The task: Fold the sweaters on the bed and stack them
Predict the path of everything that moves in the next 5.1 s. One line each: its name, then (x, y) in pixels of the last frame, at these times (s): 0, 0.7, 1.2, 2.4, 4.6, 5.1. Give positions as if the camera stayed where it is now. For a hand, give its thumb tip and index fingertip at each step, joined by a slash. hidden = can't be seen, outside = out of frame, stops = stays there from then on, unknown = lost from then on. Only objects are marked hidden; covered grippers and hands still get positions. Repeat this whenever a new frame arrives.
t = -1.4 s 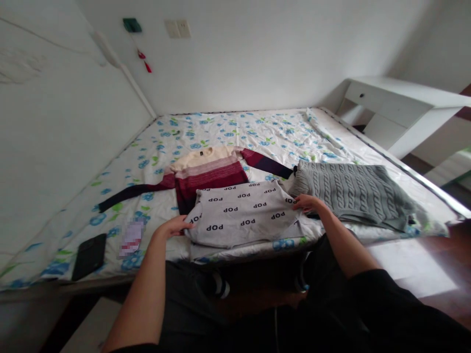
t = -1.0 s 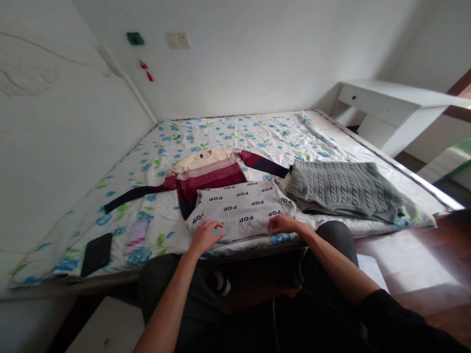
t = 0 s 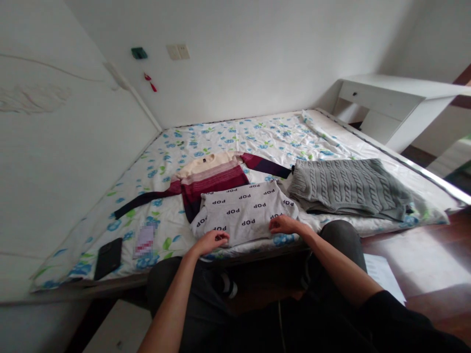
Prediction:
light gray POP print sweater: (245, 213) (243, 213) (243, 214) (244, 215) (309, 174) (344, 182)
left hand: (228, 241)/(228, 241) (208, 201)/(204, 196) (213, 195)/(211, 193) (206, 195)/(205, 192) (240, 160)/(241, 160) (297, 202)/(292, 199)
right hand: (273, 233)/(271, 232) (283, 189)/(281, 187) (281, 185)/(277, 180) (271, 182)/(270, 180) unknown

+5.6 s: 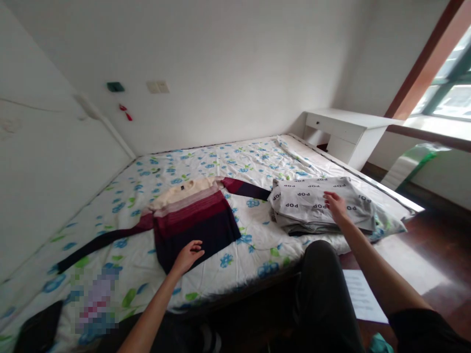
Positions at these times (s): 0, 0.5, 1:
cream, burgundy and navy striped sweater: (194, 220) (194, 221) (216, 253)
left hand: (208, 251)/(205, 245) (189, 264)/(198, 254) (239, 329)/(245, 328)
right hand: (313, 195)/(313, 194) (271, 252)/(268, 249) (258, 242)/(259, 238)

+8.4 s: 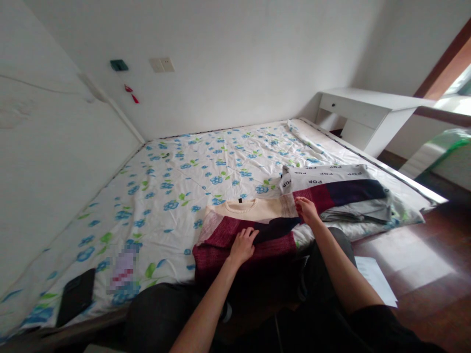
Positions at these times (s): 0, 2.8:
cream, burgundy and navy striped sweater: (247, 247) (241, 236)
left hand: (250, 245)/(259, 231) (203, 192)/(203, 192)
right hand: (294, 200)/(296, 200) (267, 183)/(265, 184)

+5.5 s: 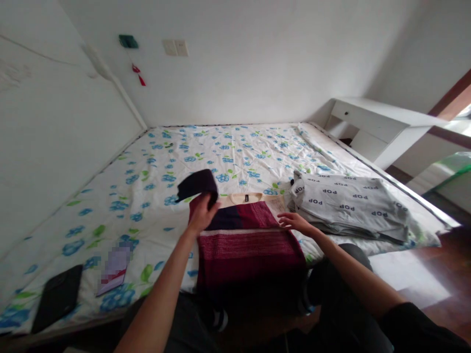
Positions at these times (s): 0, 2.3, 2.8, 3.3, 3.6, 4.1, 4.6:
cream, burgundy and navy striped sweater: (249, 245) (247, 235) (248, 240) (248, 241) (248, 240) (247, 237) (242, 227)
left hand: (213, 205)/(211, 194) (190, 191)/(183, 189) (214, 239)/(209, 239) (204, 266)/(196, 262) (204, 222)/(197, 224) (207, 205)/(200, 207) (195, 183)/(189, 179)
right hand: (279, 219)/(278, 220) (276, 179)/(279, 175) (286, 245)/(288, 239) (299, 252)/(302, 245) (280, 213)/(285, 213) (269, 195)/(275, 193) (271, 171)/(274, 169)

